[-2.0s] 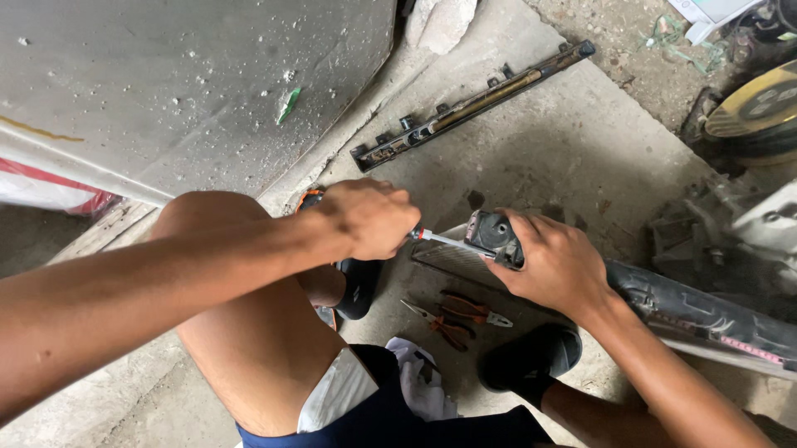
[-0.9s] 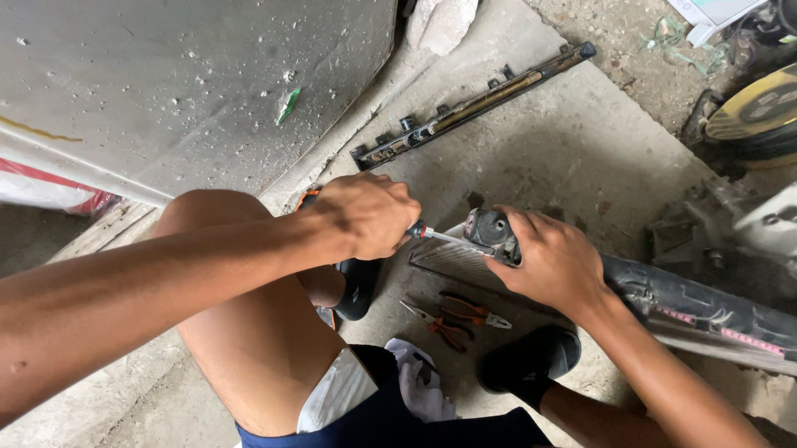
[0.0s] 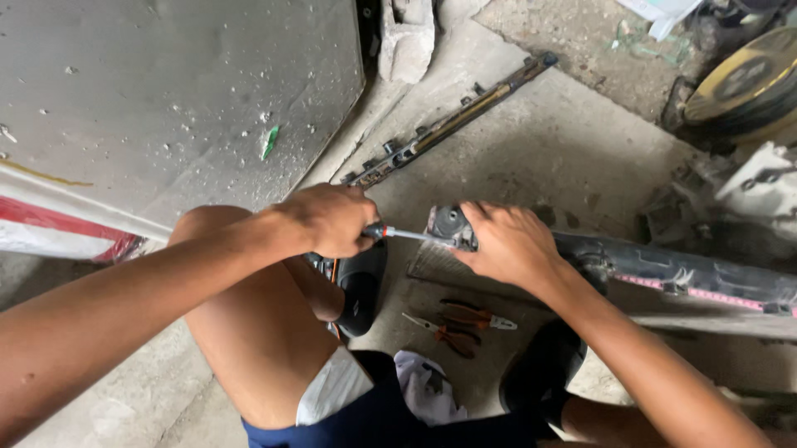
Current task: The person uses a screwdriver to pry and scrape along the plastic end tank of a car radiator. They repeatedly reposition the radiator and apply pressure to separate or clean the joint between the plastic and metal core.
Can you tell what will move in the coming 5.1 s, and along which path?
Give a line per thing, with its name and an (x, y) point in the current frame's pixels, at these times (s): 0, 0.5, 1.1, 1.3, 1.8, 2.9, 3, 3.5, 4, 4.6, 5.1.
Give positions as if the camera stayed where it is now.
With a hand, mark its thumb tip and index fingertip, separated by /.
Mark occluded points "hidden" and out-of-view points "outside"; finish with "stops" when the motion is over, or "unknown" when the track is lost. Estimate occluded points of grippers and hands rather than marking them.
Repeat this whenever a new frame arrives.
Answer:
black-handled screwdriver: (381, 230) (364, 236) (348, 224) (315, 220) (517, 235) (676, 219) (663, 215) (672, 215) (661, 226) (635, 175) (682, 204)
car radiator with black plastic tank: (623, 280) (668, 309) (672, 322) (668, 318) (735, 340) (668, 266) (667, 267) (675, 258) (682, 260) stops
left hand: (371, 246)/(366, 230) (351, 255)/(344, 234) (321, 226)/(322, 216) (296, 221)/(294, 207) (475, 235)/(500, 209) (512, 239)/(517, 200) (513, 242)/(516, 204) (529, 216)/(492, 197) (537, 222)/(487, 202) (531, 230)/(490, 197) (532, 228)/(495, 201)
right hand: (456, 251)/(467, 207) (472, 275)/(475, 213) (509, 290)/(507, 246) (512, 292)/(507, 243) (503, 276)/(527, 168) (745, 206)/(648, 232) (726, 205)/(631, 230) (722, 197)/(661, 221) (717, 213)/(643, 236) (737, 103)/(678, 143) (770, 184)/(684, 207)

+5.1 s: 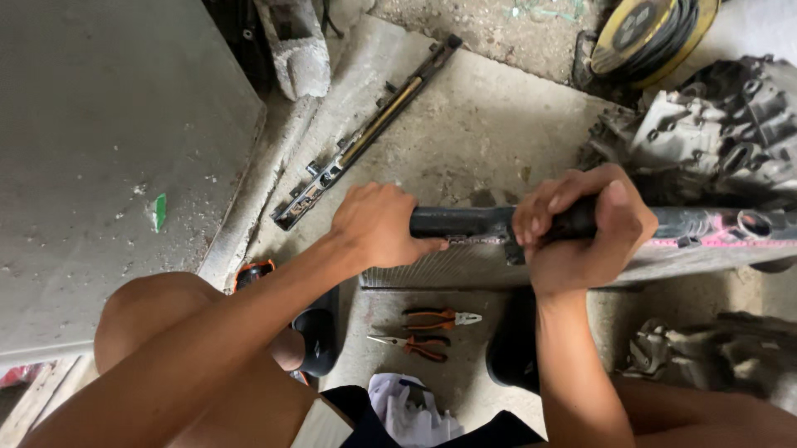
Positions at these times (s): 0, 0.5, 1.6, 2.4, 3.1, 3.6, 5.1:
black-handled screwdriver: (558, 223) (548, 221) (539, 191) (513, 135) (597, 201) (546, 166) (545, 169)
car radiator with black plastic tank: (595, 245) (589, 239) (608, 230) (614, 231) (608, 227) stops
left hand: (441, 251)/(401, 228) (445, 243)/(397, 215) (450, 234)/(402, 207) (452, 226)/(403, 202) (455, 231)/(404, 206) stops
right hand: (630, 195)/(564, 221) (598, 189)/(540, 221) (590, 142)/(533, 180) (568, 3)/(531, 64) (662, 157)/(589, 203) (627, 71)/(571, 131) (625, 71)/(579, 128)

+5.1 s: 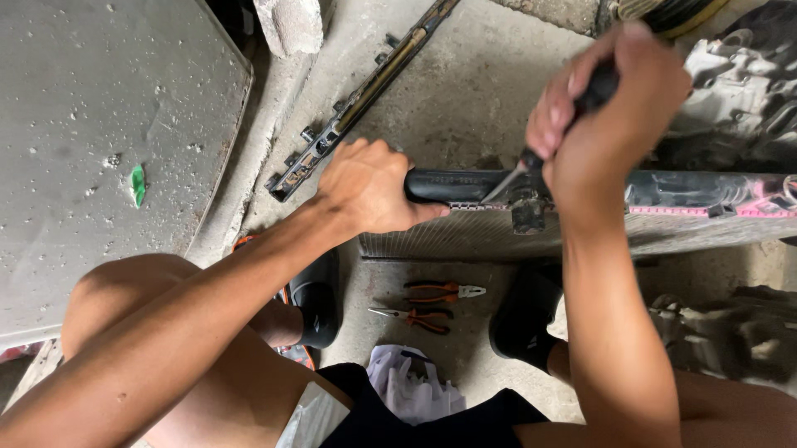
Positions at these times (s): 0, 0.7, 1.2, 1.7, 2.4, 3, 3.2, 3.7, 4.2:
black-handled screwdriver: (538, 149) (545, 141) (567, 132) (592, 209) (537, 117) (593, 160) (593, 168) (549, 113) (551, 129)
car radiator with black plastic tank: (610, 214) (609, 214) (606, 210) (593, 208) (604, 204) stops
left hand: (441, 218)/(391, 190) (440, 219)/(389, 194) (441, 220)/(387, 193) (435, 217)/(387, 189) (439, 216)/(386, 186) (437, 206)/(386, 186) (433, 203)/(383, 188) stops
right hand: (644, 23)/(581, 98) (645, 19)/(589, 86) (706, 21)/(630, 85) (665, 172)/(600, 202) outside/(568, 60) (657, 104)/(594, 161) (669, 125)/(599, 169) outside/(600, 48) (687, 18)/(611, 84)

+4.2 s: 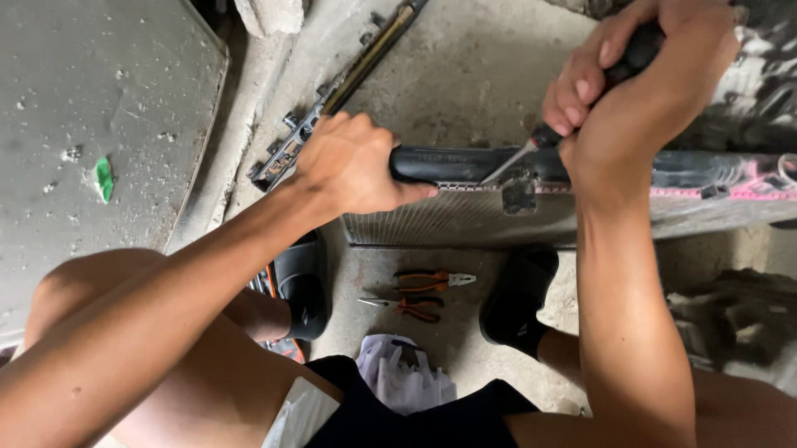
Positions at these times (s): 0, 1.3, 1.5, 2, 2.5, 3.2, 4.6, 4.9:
black-handled screwdriver: (553, 128) (550, 132) (541, 106) (595, 141) (609, 139) (586, 115) (602, 118) (598, 125)
car radiator with black plastic tank: (600, 198) (600, 196) (606, 192) (602, 186) (597, 188) (593, 183) (595, 185) (597, 189)
right hand: (702, 14)/(616, 81) (659, 19)/(590, 82) outside/(562, 56) (691, 76)/(609, 147) (701, 81)/(600, 136) outside/(617, 93) (727, 45)/(642, 117) (746, 53)/(620, 110)

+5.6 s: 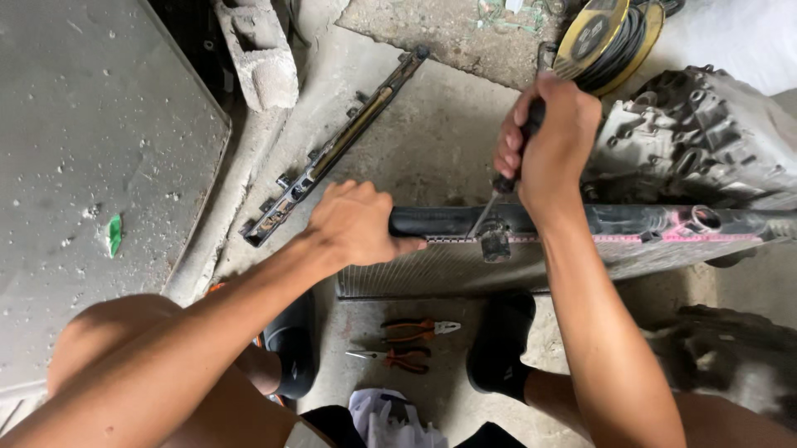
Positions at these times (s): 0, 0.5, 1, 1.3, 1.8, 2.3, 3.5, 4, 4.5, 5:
black-handled screwdriver: (508, 174) (519, 188) (466, 216) (489, 193) (484, 231) (456, 202) (431, 245) (423, 195) (422, 204) (459, 229)
car radiator with black plastic tank: (560, 246) (548, 251) (540, 253) (530, 259) (522, 261) (519, 268) (512, 276) (504, 281) (507, 280) (518, 282)
left hand: (419, 251)/(373, 225) (426, 256)/(405, 220) (428, 260)/(408, 218) (429, 260)/(411, 221) (432, 264)/(412, 223) (429, 267)/(413, 230) (426, 274)/(410, 242) (425, 275)/(407, 250) (422, 270)/(408, 250) (420, 281)/(410, 247)
right hand: (553, 73)/(527, 121) (582, 104)/(545, 152) (434, 203)/(453, 236) (501, 136)/(487, 190) (494, 187)/(490, 227) (459, 136)/(460, 184) (421, 202)/(441, 241) (391, 170)/(405, 204) (384, 154)/(397, 191) (467, 158)/(467, 204)

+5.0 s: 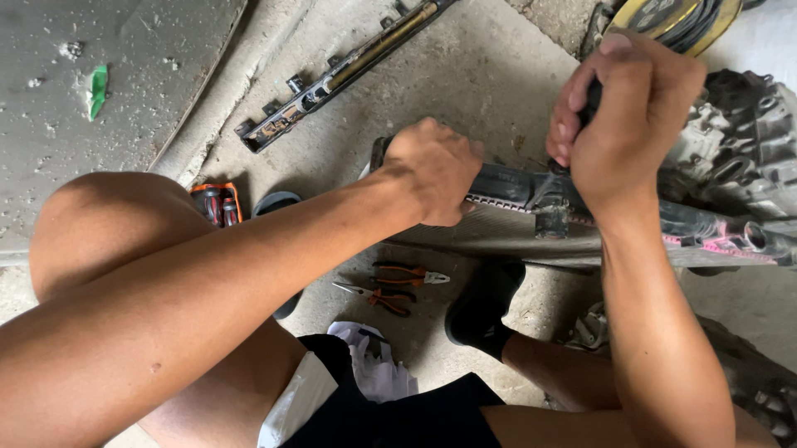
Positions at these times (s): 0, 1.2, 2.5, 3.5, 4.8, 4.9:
black-handled screwdriver: (567, 147) outside hidden hidden hidden hidden
car radiator with black plastic tank: (570, 230) (615, 245) (593, 249) (555, 253) (569, 257) (573, 259)
left hand: (460, 209)/(453, 170) (529, 238)/(529, 159) (515, 242)/(512, 172) (466, 231)/(496, 156) (452, 189)/(477, 143) (455, 186)/(481, 139)
right hand: (621, 52)/(586, 117) outside (701, 235)/(712, 232) (656, 249)/(676, 247) (667, 241)/(679, 242) (697, 237)/(701, 239)

